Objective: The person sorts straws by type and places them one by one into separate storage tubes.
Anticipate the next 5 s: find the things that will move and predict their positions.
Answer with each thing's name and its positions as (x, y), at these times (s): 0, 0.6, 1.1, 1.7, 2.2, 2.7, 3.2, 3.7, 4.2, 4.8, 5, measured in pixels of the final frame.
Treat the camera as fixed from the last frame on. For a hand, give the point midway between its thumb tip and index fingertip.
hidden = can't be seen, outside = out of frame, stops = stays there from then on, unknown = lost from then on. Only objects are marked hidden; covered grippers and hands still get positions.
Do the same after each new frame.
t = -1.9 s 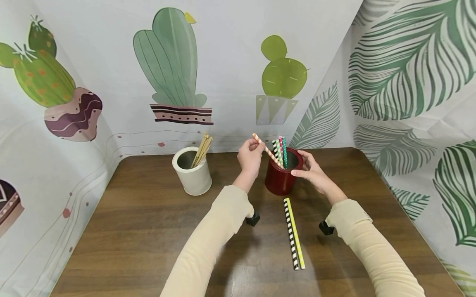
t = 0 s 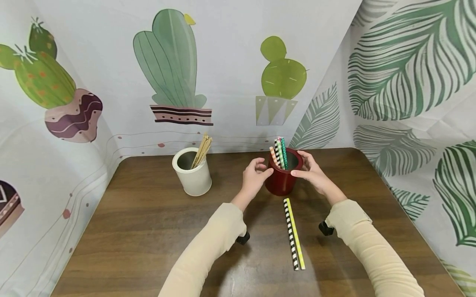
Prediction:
black and white striped straw: (290, 233) (290, 233) (290, 233) (290, 233) (288, 232) (282, 229) (277, 229) (275, 223) (274, 209) (268, 166) (264, 157)
left hand: (270, 164) (273, 184) (284, 202) (289, 210) (286, 210) (282, 207) (283, 209) (279, 201) (270, 186) (254, 149) (249, 142)

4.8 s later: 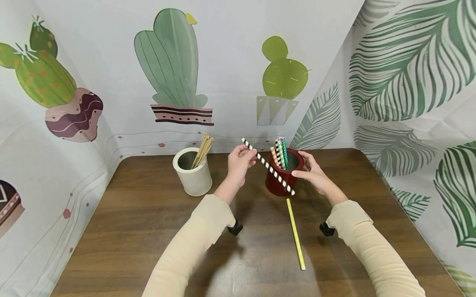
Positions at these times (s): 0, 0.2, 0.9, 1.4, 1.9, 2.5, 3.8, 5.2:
black and white striped straw: (269, 167) (265, 157) (263, 145) (271, 152) (275, 155) stops
left hand: (255, 149) (250, 142) (249, 131) (262, 135) (271, 144) (278, 153) (276, 176) (292, 207)

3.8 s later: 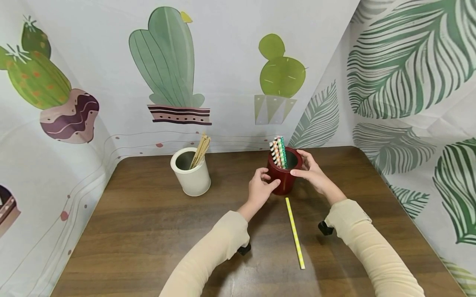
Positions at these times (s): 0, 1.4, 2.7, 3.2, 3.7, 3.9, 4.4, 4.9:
yellow straw: (295, 233) (294, 233) (283, 228) (277, 221) (269, 192) (265, 174) (258, 147) (266, 150)
left hand: (275, 175) (291, 206) (284, 206) (275, 197) (258, 172) (251, 157) (241, 135) (251, 135)

